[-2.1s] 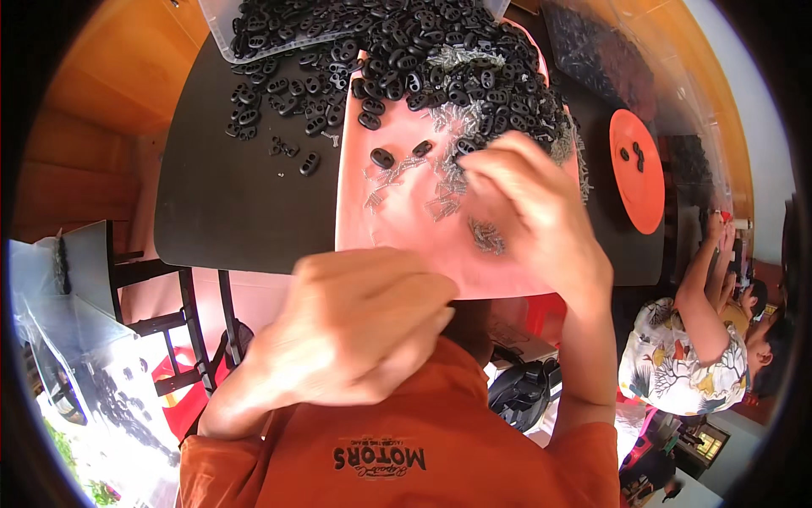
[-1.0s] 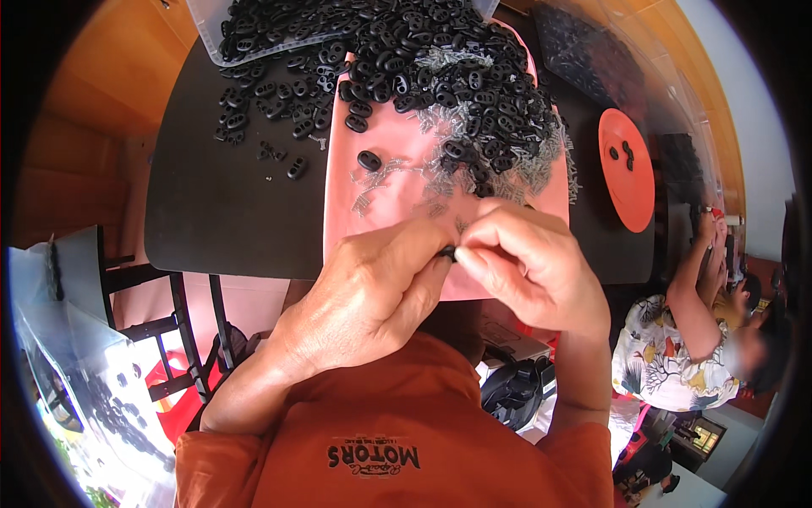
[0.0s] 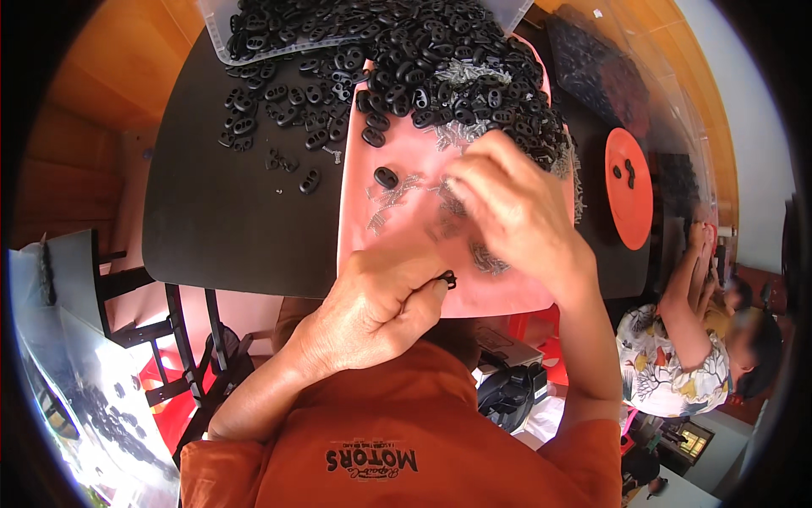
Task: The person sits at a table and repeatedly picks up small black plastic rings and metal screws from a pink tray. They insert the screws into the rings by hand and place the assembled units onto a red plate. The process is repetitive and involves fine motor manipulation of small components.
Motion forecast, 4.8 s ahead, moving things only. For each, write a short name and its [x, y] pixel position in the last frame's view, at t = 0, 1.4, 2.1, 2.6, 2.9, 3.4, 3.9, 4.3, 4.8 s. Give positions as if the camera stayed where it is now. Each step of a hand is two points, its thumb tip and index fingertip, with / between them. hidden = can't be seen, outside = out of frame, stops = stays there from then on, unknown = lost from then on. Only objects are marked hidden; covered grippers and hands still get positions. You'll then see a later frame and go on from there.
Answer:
black two-hole plastic insert: [447, 279] [447, 268] [448, 276] [446, 279] [448, 278] [444, 275] [437, 261] stops
left hand: [427, 286]/[433, 286] [431, 278]/[431, 278] [432, 285]/[426, 288] [430, 290]/[424, 293] [430, 287]/[427, 290] [428, 282]/[434, 280] [431, 269]/[431, 274] stops
right hand: [467, 187]/[462, 177] [481, 177]/[490, 179] [399, 138]/[403, 135] [435, 128]/[440, 127] [430, 135]/[438, 134] [439, 152]/[440, 144] [470, 251]/[479, 249] [452, 252]/[462, 253] [456, 249]/[471, 254]

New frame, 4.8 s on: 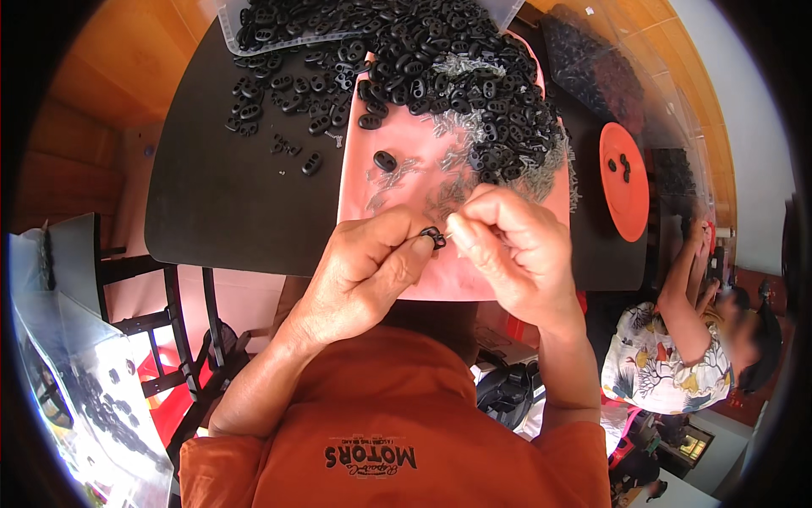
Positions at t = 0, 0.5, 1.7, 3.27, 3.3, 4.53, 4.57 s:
black oval plastic housing: [369, 121] [369, 121] [369, 121] [389, 128] [390, 129] [464, 228] [463, 229]
right hand: [453, 225]/[467, 230] [450, 224]/[463, 229] [452, 236]/[461, 237] [395, 131]/[410, 120] [396, 131]/[413, 121] [470, 218]/[474, 230] [470, 219]/[474, 232]

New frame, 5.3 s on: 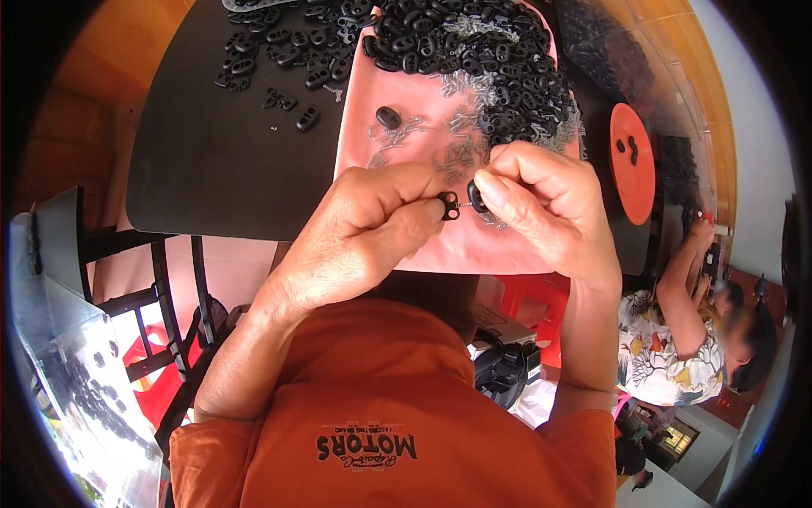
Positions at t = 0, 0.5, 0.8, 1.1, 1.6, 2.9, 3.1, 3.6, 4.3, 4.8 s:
black two-hole plastic insert: [449, 206] [452, 204] [450, 202] [446, 200] [452, 196] [432, 214] [434, 214] [437, 214] [426, 211] [558, 183]
black oval plastic housing: [477, 197] [471, 199] [464, 202] [455, 201] [458, 195] [438, 217] [440, 217] [447, 216] [432, 212] [564, 183]
left hand: [432, 208]/[429, 230] [436, 206]/[426, 230] [437, 203]/[439, 222] [437, 206]/[431, 224] [428, 201]/[445, 220] [421, 204]/[434, 237] [423, 209]/[436, 236] [429, 208]/[430, 241] [436, 206]/[434, 231] [434, 220]/[404, 249]
right hand: [480, 186]/[496, 202] [472, 187]/[491, 202] [464, 187]/[483, 204] [455, 191]/[472, 203] [427, 220]/[450, 166] [427, 228]/[472, 215] [426, 234]/[470, 220] [453, 228]/[476, 211] [467, 214]/[482, 221] [627, 152]/[623, 157]

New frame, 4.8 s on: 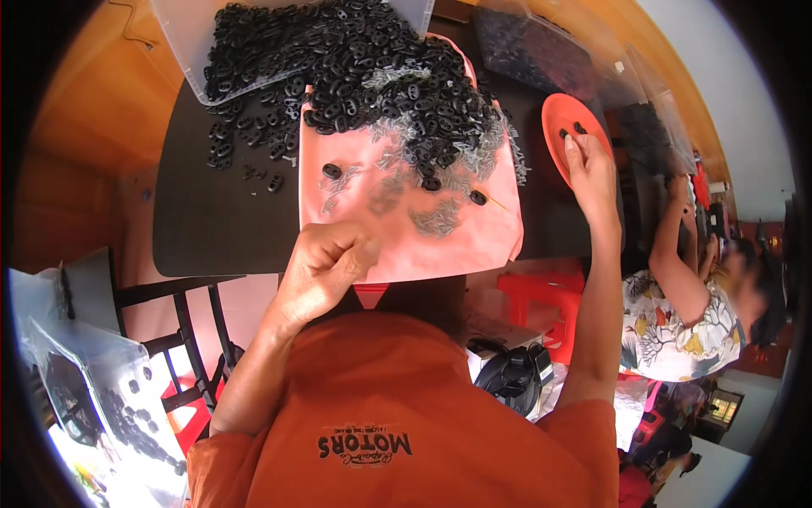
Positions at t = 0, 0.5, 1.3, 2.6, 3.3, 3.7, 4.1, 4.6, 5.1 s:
black two-hole plastic insert: [497, 189] [586, 155] stops
black oval plastic housing: [498, 189] [586, 155] stops
left hand: [373, 243]/[357, 269] [378, 248]/[360, 267] [387, 249]/[369, 261] [385, 248]/[375, 260] [359, 187]/[368, 177] [369, 181]/[378, 190] [349, 171]/[360, 197] [250, 188]/[270, 205] [344, 239]/[357, 254]
right hand: [564, 139]/[565, 145] [390, 163]/[395, 143] [378, 148]/[380, 141] [355, 127]/[352, 126] [369, 180]/[397, 181] [358, 160]/[381, 155] [360, 162]/[360, 157] [347, 252]/[338, 240] [396, 209]/[384, 196]

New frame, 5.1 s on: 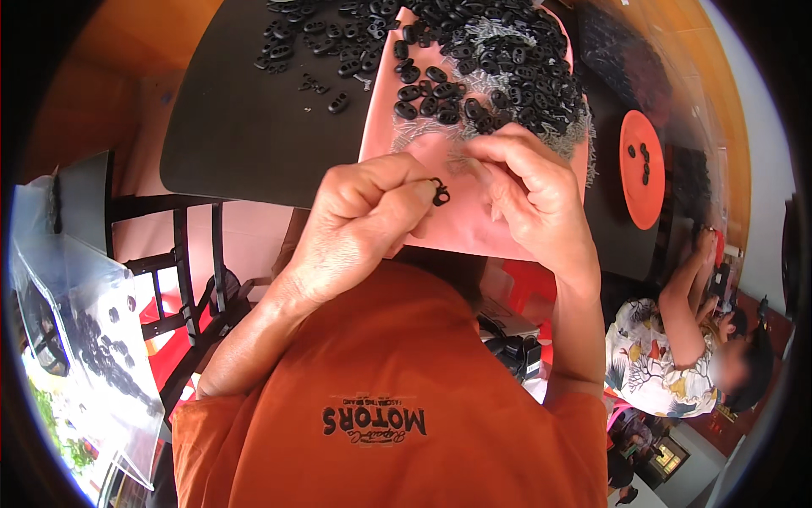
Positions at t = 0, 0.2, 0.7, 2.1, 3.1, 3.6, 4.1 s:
black two-hole plastic insert: [439, 193] [458, 192] [457, 190] [454, 189] [454, 195] stops
left hand: [422, 187]/[431, 208] [445, 186]/[452, 206] [444, 190]/[452, 204] [442, 187]/[447, 206] [448, 197]/[452, 216] [451, 200]/[457, 214] [448, 201]/[444, 220]
right hand: [479, 169]/[474, 152] [494, 170]/[499, 173] [470, 154]/[497, 182] [476, 187]/[479, 183] [471, 197]/[476, 200] [473, 190]/[477, 192] [483, 160]/[490, 161]

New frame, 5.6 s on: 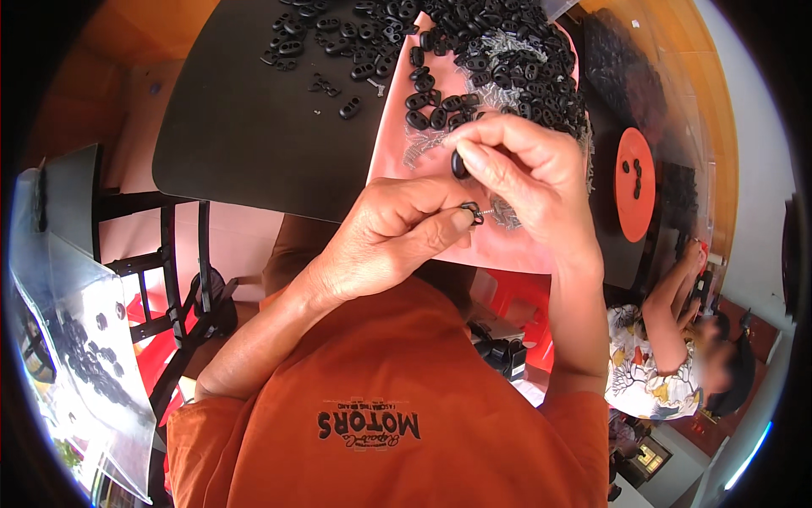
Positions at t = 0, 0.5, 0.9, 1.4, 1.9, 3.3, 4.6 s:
black two-hole plastic insert: [472, 213] [468, 218] [459, 210] [457, 208] [460, 216] [454, 219] [468, 217]
small metal spring: [486, 211] [484, 216] [472, 206] [471, 204] [476, 213] [469, 219] hidden
black oval plastic housing: [459, 164] [476, 189] [483, 199] [480, 205] [501, 211] [504, 216] [482, 217]
left hand: [468, 216]/[472, 228] [462, 216]/[471, 225] [451, 214]/[472, 208] [450, 207]/[464, 216] [449, 213]/[454, 228] [434, 213]/[449, 227] [456, 222]/[450, 241]
right hand: [465, 153]/[455, 148] [483, 180]/[472, 171] [488, 189]/[485, 185] [482, 214]/[484, 213] [503, 192]/[500, 216] [506, 201]/[503, 220] [481, 205]/[494, 216]

